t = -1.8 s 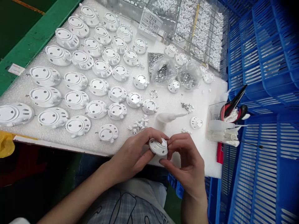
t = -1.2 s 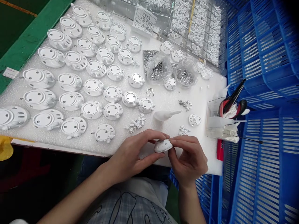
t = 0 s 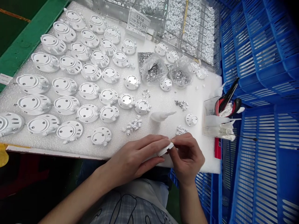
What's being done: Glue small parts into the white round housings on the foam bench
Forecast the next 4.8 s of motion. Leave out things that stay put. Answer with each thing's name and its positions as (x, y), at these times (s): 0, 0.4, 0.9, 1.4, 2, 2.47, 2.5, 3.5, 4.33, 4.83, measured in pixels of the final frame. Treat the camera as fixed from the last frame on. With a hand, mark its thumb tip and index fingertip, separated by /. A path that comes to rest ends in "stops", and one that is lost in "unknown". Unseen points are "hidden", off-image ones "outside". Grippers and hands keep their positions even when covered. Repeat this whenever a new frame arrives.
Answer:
white round housing: (165, 149) (164, 152) (157, 147) (159, 143) stops
translucent glue bottle: (159, 118) (159, 118) (164, 123) (226, 111) (211, 143) (207, 145) (207, 145) (220, 132) (174, 121) (174, 121)
left hand: (160, 156)/(177, 144) (158, 157)/(176, 149) (160, 152)/(161, 142) (166, 143)/(163, 141) (165, 141)/(164, 141) (168, 142)/(163, 140) (168, 142)/(163, 140) (167, 143)/(162, 141) (169, 147)/(162, 141) (167, 145)/(162, 140)
right hand: (168, 142)/(169, 144) (167, 145)/(168, 146) (157, 121)/(160, 116) (232, 113)/(216, 115) (206, 136)/(198, 151) (199, 134)/(199, 153) (198, 134)/(199, 153) (248, 135)/(207, 140) (246, 140)/(264, 136) (247, 130)/(243, 134)

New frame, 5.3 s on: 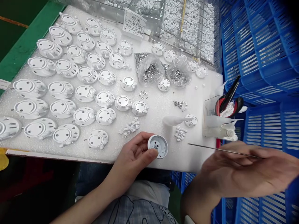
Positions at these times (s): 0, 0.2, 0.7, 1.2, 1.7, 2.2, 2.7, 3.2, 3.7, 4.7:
white round housing: (158, 146) (158, 146) (158, 147) (157, 146) (158, 146) (161, 152) (161, 152) (161, 155) (164, 153) (156, 149)
translucent glue bottle: (171, 122) (171, 122) (171, 122) (171, 122) (171, 122) (171, 122) (171, 122) (171, 122) (171, 122) (223, 134)
thin metal needle tool: (211, 141) (194, 144) (195, 144) (270, 157) hidden hidden hidden hidden hidden hidden
left hand: (166, 150)/(160, 143) (167, 151)/(160, 144) (165, 151)/(161, 144) (162, 147)/(159, 143) (160, 145)/(159, 143) (156, 155)/(169, 145) (153, 154)/(170, 154) (150, 159)/(171, 158) (157, 155)/(164, 153) (150, 146)/(161, 146)

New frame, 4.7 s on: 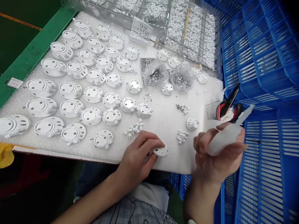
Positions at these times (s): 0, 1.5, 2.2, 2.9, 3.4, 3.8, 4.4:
translucent glue bottle: (225, 138) (206, 153) (207, 153) (204, 152) (204, 152) (217, 145) (212, 130)
right hand: (246, 145)/(222, 131) (203, 143)/(198, 159) (205, 144)/(199, 159) (199, 143)/(196, 158) (200, 142)/(196, 158) (245, 147)/(205, 152) (200, 135)/(196, 126)

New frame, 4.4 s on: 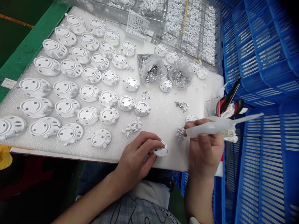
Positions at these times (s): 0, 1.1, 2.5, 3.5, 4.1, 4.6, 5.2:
white round housing: (160, 149) (156, 153) (155, 150) (156, 156) stops
translucent glue bottle: (211, 128) hidden (173, 94) stops
thin metal needle tool: hidden hidden hidden hidden hidden (245, 138) (217, 146)
tiny silver metal part: hidden (145, 99) (166, 143) (164, 140) (166, 139) stops
left hand: (153, 147)/(166, 149) (152, 152)/(158, 153) (156, 150)/(167, 147) (158, 150)/(168, 147) (151, 149)/(166, 145) (152, 147)/(166, 144) (153, 150)/(167, 144)
right hand: (199, 133)/(195, 124) (149, 99)/(146, 104) (169, 136)/(172, 136) (166, 140)/(162, 142) (274, 146)/(271, 144) (252, 126)/(241, 136) (238, 134)/(217, 131)

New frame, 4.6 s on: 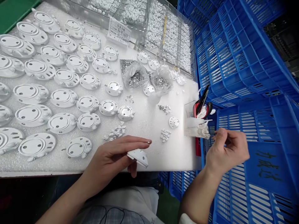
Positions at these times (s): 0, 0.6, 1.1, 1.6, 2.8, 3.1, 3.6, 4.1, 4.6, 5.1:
white round housing: (138, 157) (138, 159) (138, 159) (139, 159) (139, 156) (141, 156) (145, 158) (146, 155) (139, 152) (138, 153)
thin metal needle tool: (214, 135) (192, 144) (172, 141) (214, 144) hidden hidden hidden hidden hidden hidden
tiny silver metal part: (149, 142) (149, 142) (150, 143) (149, 142) (149, 140) (150, 140) (152, 136) (157, 143) (151, 156) (146, 154)
left hand: (136, 152)/(148, 147) (137, 154)/(149, 147) (136, 155)/(149, 148) (134, 155)/(149, 148) (135, 151)/(150, 146) (137, 152)/(152, 145) (138, 157)/(156, 148) (139, 153)/(154, 149) (135, 149)/(144, 152) (136, 149)/(143, 152)
right hand: (217, 125)/(211, 133) (205, 133)/(191, 131) (208, 127)/(191, 142) (257, 140)/(232, 150) (239, 139)/(244, 137) (159, 151)/(159, 149) (153, 142)/(150, 141) (159, 141)/(157, 145) (152, 157)/(150, 160) (149, 156)/(146, 159)

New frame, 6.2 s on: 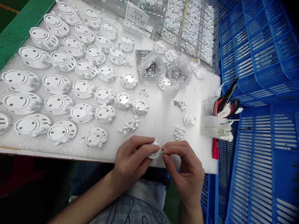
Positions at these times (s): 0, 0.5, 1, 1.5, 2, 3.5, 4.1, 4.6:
white round housing: (154, 149) (152, 148) (152, 147) (152, 146) (155, 149) (156, 157) (157, 158) (144, 171)
left hand: (150, 146)/(157, 149) (149, 146)/(157, 148) (149, 145)/(157, 146) (147, 144)/(157, 146) (147, 144)/(159, 148) (157, 157)/(157, 155) (159, 156)/(159, 156) (150, 176)/(148, 168)
right hand: (164, 153)/(163, 155) (160, 149)/(160, 156) (159, 148)/(159, 154) (159, 148)/(158, 153) (161, 151)/(162, 154) (161, 154)/(161, 152) (164, 156)/(165, 153) (154, 140)/(152, 136)

